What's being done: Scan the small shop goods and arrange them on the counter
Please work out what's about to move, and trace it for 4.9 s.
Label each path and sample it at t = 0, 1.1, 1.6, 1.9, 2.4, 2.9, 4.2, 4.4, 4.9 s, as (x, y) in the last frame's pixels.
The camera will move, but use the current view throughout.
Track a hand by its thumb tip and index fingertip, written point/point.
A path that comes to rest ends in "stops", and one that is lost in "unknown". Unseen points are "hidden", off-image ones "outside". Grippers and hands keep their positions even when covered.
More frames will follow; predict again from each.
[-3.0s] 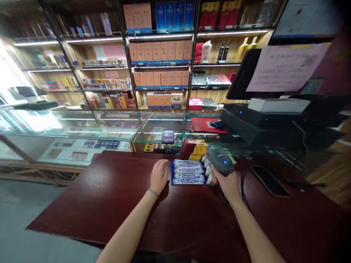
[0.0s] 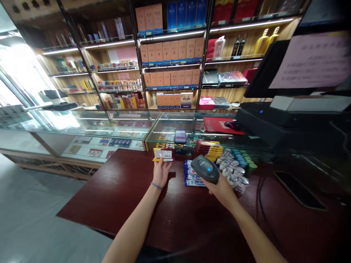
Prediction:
dark handheld barcode scanner: (205, 169) (198, 179) (209, 171) (210, 170) (212, 171) (214, 170) (253, 160) (255, 161) (222, 166)
red and yellow snack packet: (163, 154) (163, 154) (147, 154) (142, 161) (143, 154) stops
red and yellow snack packet: (208, 144) (208, 144) (208, 144) (208, 144) (208, 144) (208, 144) (210, 144) (207, 143) (165, 155)
left hand: (162, 156)/(160, 154) (164, 157)/(160, 154) (143, 160)/(149, 153) (141, 165)/(146, 161) (147, 159)/(147, 155) (145, 159)/(146, 153) (215, 151)/(218, 149) (207, 145)/(210, 141) (165, 156)/(162, 159)
right hand: (201, 176)/(203, 168) (197, 188)/(196, 175) (203, 179)/(207, 180) (205, 178)/(210, 184) (205, 178)/(212, 186) (206, 176)/(210, 176) (242, 165)/(243, 162) (242, 165)/(242, 164) (214, 173)/(216, 173)

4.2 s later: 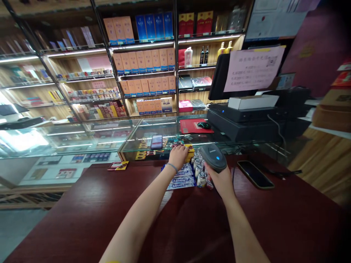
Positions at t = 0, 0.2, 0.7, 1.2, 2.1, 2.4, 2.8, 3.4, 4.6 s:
dark handheld barcode scanner: (213, 157) (214, 157) (189, 167) (171, 183) (173, 181) (177, 176) (179, 175) (179, 174) (186, 171)
red and yellow snack packet: (182, 147) (178, 146) (140, 164) (137, 163) (134, 163) (115, 161) (117, 166) stops
left hand: (186, 152)/(190, 150) (177, 149)/(180, 144) (140, 165)/(138, 168) (137, 168)/(135, 169) (132, 165)/(131, 167) (113, 165)/(111, 164) (117, 172)/(120, 169) (117, 170)/(121, 168) (122, 168)/(126, 162)
right hand: (204, 162)/(207, 159) (204, 163)/(206, 161) (182, 175)/(185, 174) (171, 194)/(170, 180) (172, 190)/(172, 177) (174, 183)/(176, 176) (175, 181)/(177, 174) (175, 180)/(177, 172) (180, 177)/(182, 170)

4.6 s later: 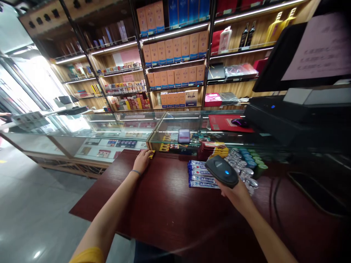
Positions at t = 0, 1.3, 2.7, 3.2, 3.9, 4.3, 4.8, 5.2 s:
dark handheld barcode scanner: (222, 172) (271, 162) (200, 182) (201, 180) (212, 175) (212, 175) (212, 175) (216, 173)
red and yellow snack packet: (213, 145) (217, 148) (167, 155) (167, 156) (146, 154) stops
left hand: (149, 156)/(153, 152) (220, 154)/(226, 151) (164, 158)/(162, 158) (165, 157)/(162, 158) (145, 158)/(146, 155) (146, 158)/(151, 155) (146, 157)/(151, 154) (149, 156)/(152, 153)
right hand: (214, 177)/(216, 169) (256, 166)/(259, 174) (202, 193)/(198, 178) (203, 192)/(201, 178) (208, 182)/(209, 173) (208, 181)/(210, 173) (209, 181)/(210, 174) (212, 179)/(213, 170)

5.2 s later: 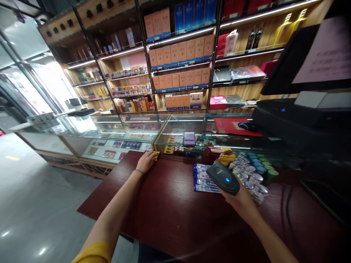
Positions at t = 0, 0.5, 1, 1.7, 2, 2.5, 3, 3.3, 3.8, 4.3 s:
dark handheld barcode scanner: (223, 178) (273, 169) (281, 167) (276, 169) (238, 173) (209, 183) (209, 185) (209, 185) (213, 181) (217, 181)
red and yellow snack packet: (221, 150) (221, 150) (221, 150) (202, 153) (179, 156) (173, 156) (173, 156) (173, 156) (153, 149) (152, 154)
left hand: (154, 159)/(158, 155) (197, 157)/(202, 152) (230, 162)/(237, 154) (203, 156)/(198, 150) (178, 158)/(173, 157) (172, 159)/(168, 160) (172, 159)/(168, 160) (171, 159)/(168, 159) (151, 152)/(149, 148) (150, 159)/(156, 155)
right hand: (219, 184)/(220, 175) (257, 175)/(259, 171) (267, 172)/(271, 166) (261, 175)/(264, 168) (231, 181)/(232, 170) (210, 195)/(208, 180) (211, 197)/(208, 182) (211, 197)/(208, 182) (213, 191)/(212, 178) (215, 189)/(214, 177)

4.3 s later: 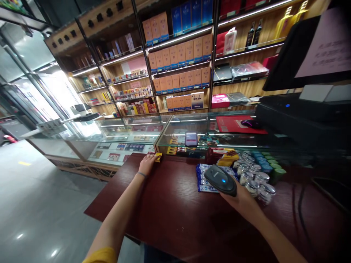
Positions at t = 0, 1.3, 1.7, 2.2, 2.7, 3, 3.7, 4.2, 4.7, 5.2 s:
dark handheld barcode scanner: (220, 180) (275, 166) (292, 165) (289, 166) (276, 166) (226, 178) (212, 186) (213, 187) (218, 182) (224, 180)
red and yellow snack packet: (224, 151) (224, 151) (224, 151) (225, 151) (190, 154) (176, 158) (174, 159) (174, 159) (166, 155) (154, 155)
left hand: (153, 161)/(159, 157) (195, 157)/(195, 148) (231, 165)/(237, 153) (231, 160)/(241, 156) (188, 157)/(181, 153) (175, 162)/(169, 161) (172, 162)/(167, 162) (172, 161)/(167, 161) (164, 157)/(160, 156) (154, 161)/(157, 158)
right hand: (219, 189)/(218, 177) (261, 172)/(263, 166) (278, 171)/(280, 168) (276, 172)/(278, 164) (263, 173)/(265, 170) (223, 187)/(223, 176) (215, 199)/(212, 181) (215, 199)/(212, 182) (217, 191)/(215, 178) (221, 187)/(219, 177)

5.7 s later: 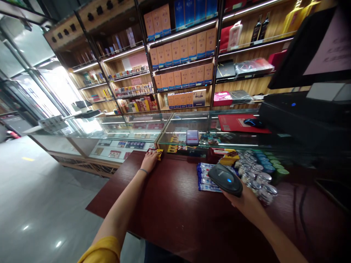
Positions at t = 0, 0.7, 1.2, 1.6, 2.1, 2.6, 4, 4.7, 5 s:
dark handheld barcode scanner: (225, 180) (239, 174) (282, 168) (287, 168) (283, 167) (250, 170) (213, 185) (218, 183) (218, 183)
red and yellow snack packet: (225, 152) (225, 152) (225, 152) (226, 152) (218, 149) (183, 159) (175, 158) (156, 152) (156, 152)
left hand: (159, 159)/(159, 154) (169, 159)/(168, 152) (219, 163)/(224, 154) (228, 162)/(238, 155) (216, 151)/(215, 146) (181, 160)/(177, 160) (172, 160)/(170, 159) (156, 157)/(158, 155) (156, 157)/(160, 154)
right hand: (222, 187)/(221, 175) (232, 181)/(232, 174) (267, 174)/(268, 175) (271, 172)/(273, 175) (268, 173)/(269, 177) (239, 179)/(240, 176) (215, 197)/(213, 182) (218, 194)/(216, 180) (219, 193)/(218, 179)

